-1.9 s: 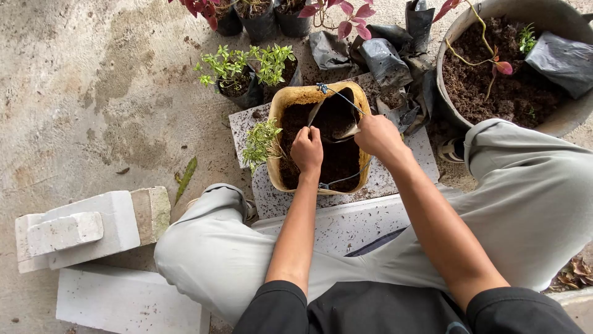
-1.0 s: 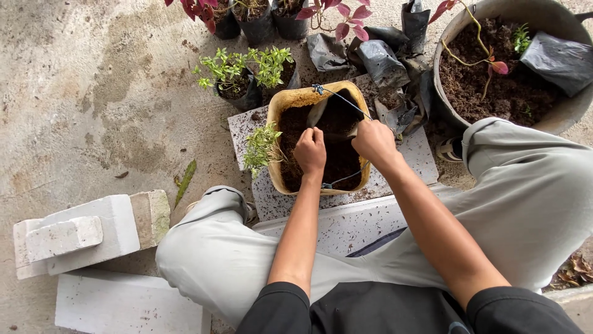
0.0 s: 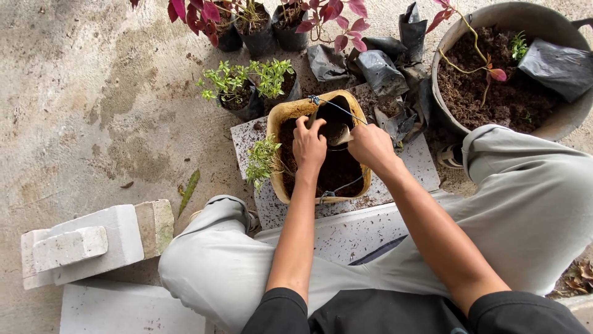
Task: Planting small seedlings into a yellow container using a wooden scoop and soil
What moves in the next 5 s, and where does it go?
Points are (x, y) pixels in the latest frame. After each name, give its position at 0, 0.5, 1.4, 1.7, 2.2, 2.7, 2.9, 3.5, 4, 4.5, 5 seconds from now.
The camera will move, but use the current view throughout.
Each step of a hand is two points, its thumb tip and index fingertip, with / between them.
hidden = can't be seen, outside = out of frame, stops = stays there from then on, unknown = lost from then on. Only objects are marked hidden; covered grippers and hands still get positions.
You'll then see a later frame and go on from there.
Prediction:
wooden scoop: (340, 135) (335, 137) (336, 125) (334, 121) (342, 136) (348, 156) (344, 158) (332, 165) (321, 172) (317, 163) (314, 177)
green seedling with bare roots: (267, 161) (267, 161) (267, 161) (267, 161) (267, 161) (267, 161) (274, 164) (259, 153) (248, 144) (240, 138) (243, 139)
left hand: (320, 136)/(322, 126) (308, 136)/(313, 122) (306, 135)/(311, 122) (304, 135)/(310, 121) (307, 121)/(310, 111) (298, 132)/(294, 124) (285, 176)/(282, 157) (262, 145)/(265, 140) (251, 138)/(249, 137) stops
right hand: (352, 143)/(355, 140) (340, 147)/(342, 140) (341, 140)/(343, 133) (338, 134)/(339, 126) (363, 137)/(364, 131) (354, 161)/(356, 161) (354, 164)/(356, 166) (359, 167)/(362, 171) (327, 177)/(337, 174) (324, 170)/(333, 173) (315, 181)/(324, 177)

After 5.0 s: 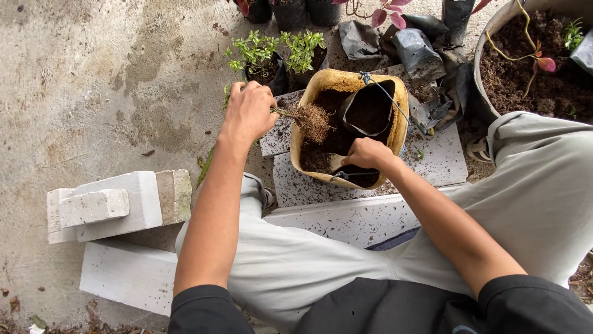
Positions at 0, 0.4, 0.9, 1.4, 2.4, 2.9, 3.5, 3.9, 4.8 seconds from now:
wooden scoop: (337, 161) (337, 159) (337, 151) (341, 153) (384, 114) (387, 114) (385, 113) (385, 113) (395, 100)
green seedling with bare roots: (277, 110) (277, 109) (276, 108) (281, 112) (287, 123) stops
left hand: (275, 114)/(273, 111) (274, 113)/(273, 110) (273, 114)/(270, 109) (275, 117)/(273, 116) (317, 128)/(320, 118) (320, 111)/(340, 102) (321, 110)/(338, 105) (318, 109)/(340, 101) (328, 114)/(328, 110)
right hand: (339, 164)/(348, 161) (335, 163)/(347, 160) (341, 156)/(349, 154) (342, 156)/(355, 151) (394, 120)/(409, 118) (397, 119)/(411, 118) (395, 117)/(408, 117) (395, 118)/(408, 117) (408, 114)/(412, 109)

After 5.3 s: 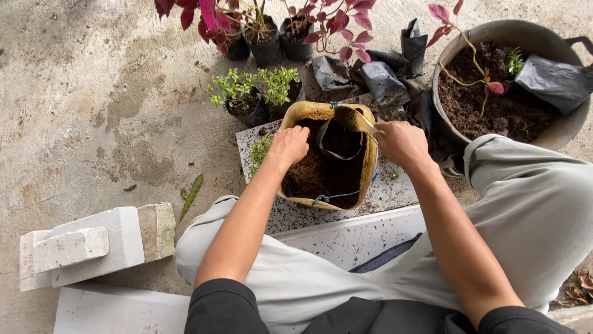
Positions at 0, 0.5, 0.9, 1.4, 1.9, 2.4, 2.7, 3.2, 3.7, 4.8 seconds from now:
wooden scoop: (363, 123) (353, 134) (356, 140) (348, 149) (342, 139) (341, 141) (335, 139) (341, 139) (342, 130) (342, 147)
left hand: (304, 146)/(304, 137) (314, 145)/(320, 134) (318, 144)/(319, 142) (322, 142)/(324, 142) (319, 140)/(321, 143) (318, 139)/(320, 141) (318, 138)/(324, 139) (321, 139)/(323, 141) (317, 139)/(322, 138) (317, 142)/(318, 142)
right hand: (376, 136)/(373, 128) (369, 142)/(371, 136) (372, 140)/(380, 138) (356, 146)/(367, 148) (357, 139)/(363, 146) (358, 139)/(363, 149) (350, 147)/(355, 152) (357, 139)/(362, 147) (353, 138)/(360, 139) (355, 142)/(360, 149)

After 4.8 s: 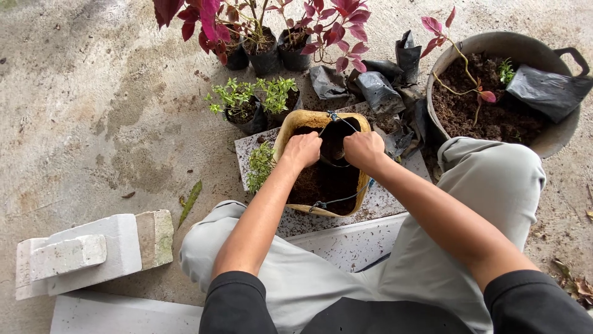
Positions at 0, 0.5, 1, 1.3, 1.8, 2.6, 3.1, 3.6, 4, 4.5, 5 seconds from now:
wooden scoop: (339, 152) (338, 145) (341, 151) (340, 153) (342, 151) (342, 148) (336, 146) (340, 150) (341, 142) (334, 134) (328, 151)
left hand: (315, 147)/(316, 147) (317, 147)/(320, 143) (314, 146)/(322, 140) (311, 144)/(321, 140) (310, 148)/(321, 144) (311, 146)/(321, 143) (314, 141)/(312, 142) (303, 149)/(311, 143) (295, 152)/(296, 151) (284, 146)/(283, 146) (287, 168)/(275, 147)
right hand: (353, 147)/(357, 154) (354, 145)/(360, 151) (355, 154)/(359, 157) (355, 154)/(359, 157) (356, 147)/(360, 151) (356, 146)/(361, 151) (352, 150)/(354, 153) (354, 152)/(358, 154) (354, 149)/(360, 150) (353, 139)/(360, 144) (346, 161)/(353, 161)

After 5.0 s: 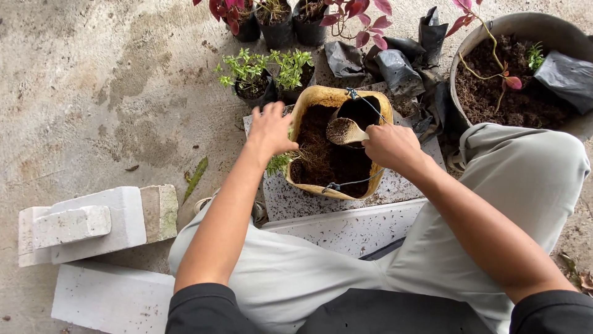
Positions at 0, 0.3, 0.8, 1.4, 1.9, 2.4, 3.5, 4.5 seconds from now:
wooden scoop: (347, 132) (347, 144) (338, 159) (319, 164) (341, 176) (328, 160) (333, 155) (324, 168)
green seedling with bare roots: (281, 160) (278, 153) (261, 122) (255, 116) (256, 114) (253, 113) (249, 110) (250, 118)
left hand: (301, 149)/(289, 126) (303, 162)/(303, 157) (270, 121)/(273, 123) (268, 115)/(273, 117) (269, 119)/(274, 119) (266, 119)/(271, 118) (264, 117)/(265, 116) (258, 120)/(264, 122)
right hand: (366, 143)/(373, 144) (369, 151)/(372, 152) (356, 175)/(358, 170) (330, 172)/(330, 168) (345, 165)/(350, 167) (338, 160)/(348, 162) (342, 157)/(352, 159) (331, 175)/(342, 172)

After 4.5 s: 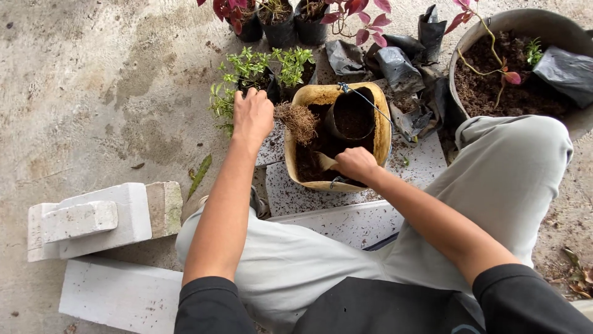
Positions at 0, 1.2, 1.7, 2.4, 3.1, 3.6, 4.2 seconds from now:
wooden scoop: (326, 162) (361, 86) (371, 95) (363, 105) (369, 122) (357, 126) (356, 117)
green seedling with bare roots: (253, 111) (274, 132) (272, 137) stops
left hand: (261, 115)/(267, 117) (276, 133)/(278, 133) (314, 127)/(310, 129) (341, 115)/(343, 106) (337, 120)/(337, 115) (332, 119)/(327, 121) (332, 118)/(328, 122)
right hand: (333, 169)/(344, 167) (387, 88)/(393, 89) (390, 98)/(400, 96) (391, 109)/(388, 111) (384, 123)/(391, 130) (368, 127)/(380, 131) (367, 125)/(375, 124)

